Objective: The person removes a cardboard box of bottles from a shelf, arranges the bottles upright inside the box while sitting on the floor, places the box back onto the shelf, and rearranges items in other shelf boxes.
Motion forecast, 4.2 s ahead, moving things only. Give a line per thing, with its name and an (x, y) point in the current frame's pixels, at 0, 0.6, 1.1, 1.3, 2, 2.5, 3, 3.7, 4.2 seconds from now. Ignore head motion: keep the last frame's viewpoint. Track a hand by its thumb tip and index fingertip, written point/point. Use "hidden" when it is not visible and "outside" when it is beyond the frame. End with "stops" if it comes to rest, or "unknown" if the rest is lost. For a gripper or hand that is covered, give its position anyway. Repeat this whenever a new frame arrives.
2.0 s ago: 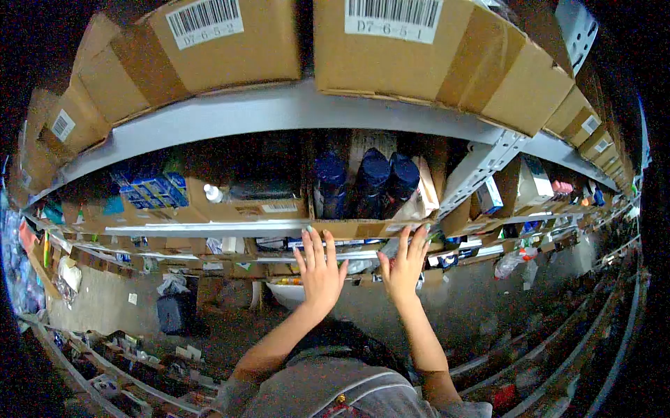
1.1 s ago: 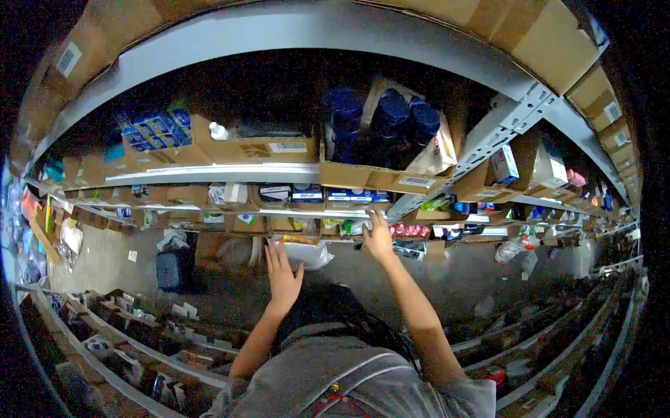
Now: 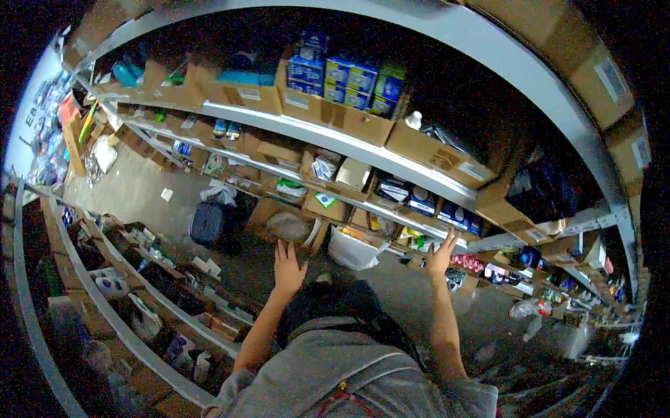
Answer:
cardboard box with white carton and packets: (337, 172) (337, 172) (339, 174) (336, 179) (327, 193) (327, 191) (327, 191) (328, 183) (326, 181)
left hand: (305, 264)/(290, 244) (315, 217)/(309, 196) (299, 192)/(309, 176) (292, 198)/(303, 184) (276, 229)/(284, 216) (272, 232)/(281, 217) (275, 225)/(283, 211) (277, 233)/(283, 220) (279, 231)/(287, 216)
right hand: (433, 245)/(452, 230) (342, 215)/(343, 198) (338, 200)/(341, 185) (334, 201)/(336, 196) (320, 233)/(322, 230) (312, 240)/(316, 238) (314, 220)/(305, 218) (328, 210)/(320, 213) (327, 210)/(322, 212)

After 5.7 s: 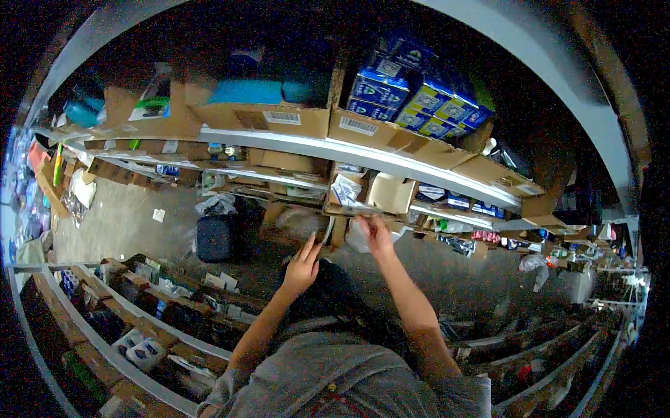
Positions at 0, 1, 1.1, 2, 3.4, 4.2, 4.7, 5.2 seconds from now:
cardboard box with white carton and packets: (368, 194) (359, 178) stops
nearly empty cardboard box: (287, 164) (286, 171) (285, 180) (286, 185) (282, 163) stops
cardboard box of blue bottles: (223, 154) (223, 154) (223, 154) (223, 154) (223, 165) (213, 168) stops
left hand: (317, 262)/(319, 245) (212, 228)/(211, 211) (207, 227)/(207, 211) (210, 212)/(210, 194) (189, 196)/(191, 190) (169, 206)/(164, 194) (166, 147)/(162, 144) (175, 134)/(176, 126)
right hand: (376, 216)/(369, 215) (287, 194)/(292, 188) (282, 219)/(288, 216) (289, 228)/(291, 222) (228, 192)/(241, 202) (217, 202)/(228, 207) (229, 156)/(246, 150) (230, 138)/(240, 134)

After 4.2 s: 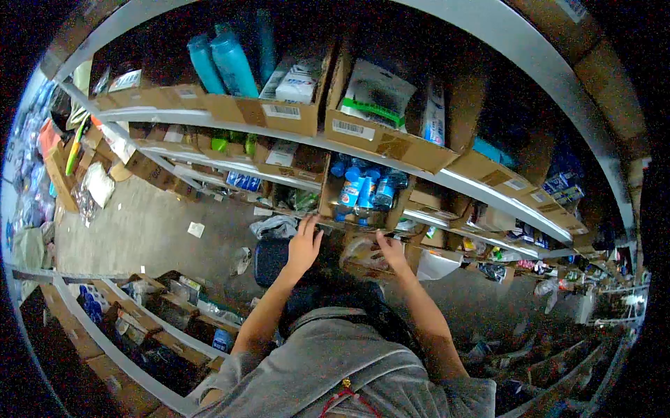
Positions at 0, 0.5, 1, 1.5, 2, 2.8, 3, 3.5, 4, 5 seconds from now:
cardboard box of blue bottles: (362, 195) (364, 195) (370, 195) (380, 224) (383, 239) (383, 243) (379, 241) (370, 252) (312, 281) (173, 298)
left hand: (320, 232)/(315, 217) (329, 163)/(313, 156) (333, 149)/(330, 139) (336, 202)/(326, 207) (338, 249)/(330, 234) (342, 252)/(327, 242) (337, 259)/(324, 247) (334, 283)/(321, 270) (298, 323)/(278, 310) (166, 330)/(164, 329)
right hand: (379, 233)/(378, 238) (403, 189)/(412, 186) (408, 172)/(410, 170) (416, 211)/(423, 216) (421, 249)/(425, 246) (421, 255)/(426, 258) (415, 254)/(422, 263) (421, 268)/(422, 261) (377, 271)/(388, 271) (194, 255)/(202, 249)

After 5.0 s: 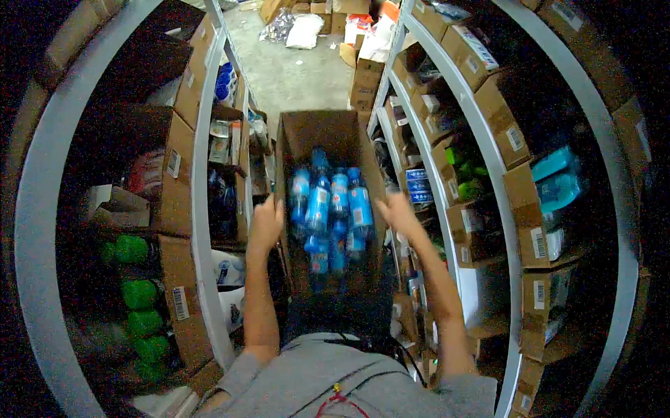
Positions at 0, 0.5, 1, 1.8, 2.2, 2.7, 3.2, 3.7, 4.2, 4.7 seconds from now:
cardboard box of blue bottles: (329, 204) (300, 146) (307, 111) (313, 130) (318, 149) (321, 164) (322, 169) (322, 171) (319, 166) (320, 165)
left hand: (280, 205)/(275, 199) (252, 139)/(246, 140) (272, 111)/(270, 116) (296, 138)/(292, 136) (303, 155)/(300, 154) (306, 177)/(305, 179) (307, 182)/(301, 182) (308, 177)/(304, 175) (303, 162)/(301, 160) (304, 162)/(301, 160)
right hand: (377, 203)/(382, 206) (347, 133)/(355, 136) (336, 104)/(344, 107) (335, 134)/(339, 137) (337, 152)/(340, 155) (338, 173)/(342, 176) (340, 176)/(346, 177) (336, 181)/(340, 181) (318, 188)/(321, 191) (310, 190)/(315, 193)

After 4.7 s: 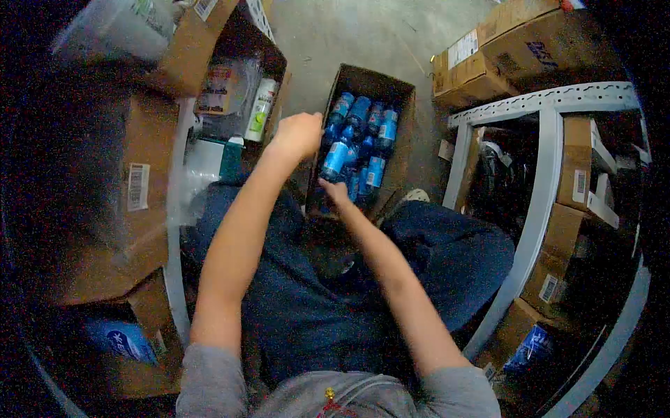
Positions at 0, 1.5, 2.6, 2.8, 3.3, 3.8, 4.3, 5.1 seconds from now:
blue bottle: hidden (351, 187) (351, 186) (352, 186) (353, 188) (355, 205) (359, 211) (357, 213)
left hand: (320, 131)/(315, 121) (342, 213)/(340, 210) (357, 206)/(337, 201) (358, 205)/(337, 199) (359, 207)/(344, 206) (362, 217)/(346, 220) (367, 218)/(353, 216) (337, 212)/(330, 199)
right hand: (317, 180)/(325, 188) (365, 226)/(369, 221) (368, 214)/(373, 215) (367, 214)/(373, 215) (366, 211)/(371, 213) (370, 219)/(376, 217) (375, 218)/(377, 218) (366, 224)/(380, 215)

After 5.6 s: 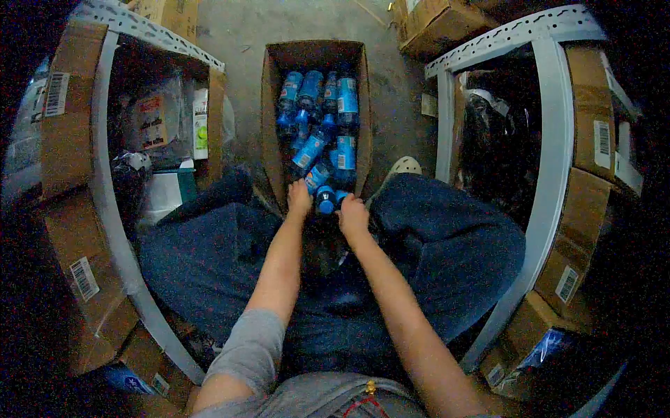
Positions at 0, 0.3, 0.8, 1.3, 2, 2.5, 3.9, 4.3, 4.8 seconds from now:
blue bottle: (341, 199) (340, 199) (339, 204) (340, 201) (341, 198) (339, 197) (348, 181) (351, 179) (337, 196)
blue bottle: (315, 180) (314, 180) (318, 187) (322, 183) (313, 193) stops
blue bottle: (310, 150) (310, 150) (310, 150) (310, 150) (310, 150) (310, 150) (303, 138) (306, 144) (292, 179)
left hand: (309, 196)/(303, 183) (307, 201)/(296, 183) (307, 206)/(299, 184) (308, 189)/(313, 167) (305, 199)/(307, 188) (315, 217)/(304, 186) (325, 133)/(310, 110) (305, 155)/(305, 126) (285, 182)/(285, 182)
right hand: (338, 212)/(353, 199) (337, 212)/(353, 200) (337, 216)/(350, 205) (339, 212)/(351, 201) (337, 209)/(350, 197) (337, 207)/(351, 193) (348, 194)/(358, 183) (351, 191)/(361, 178) (333, 206)/(351, 190)

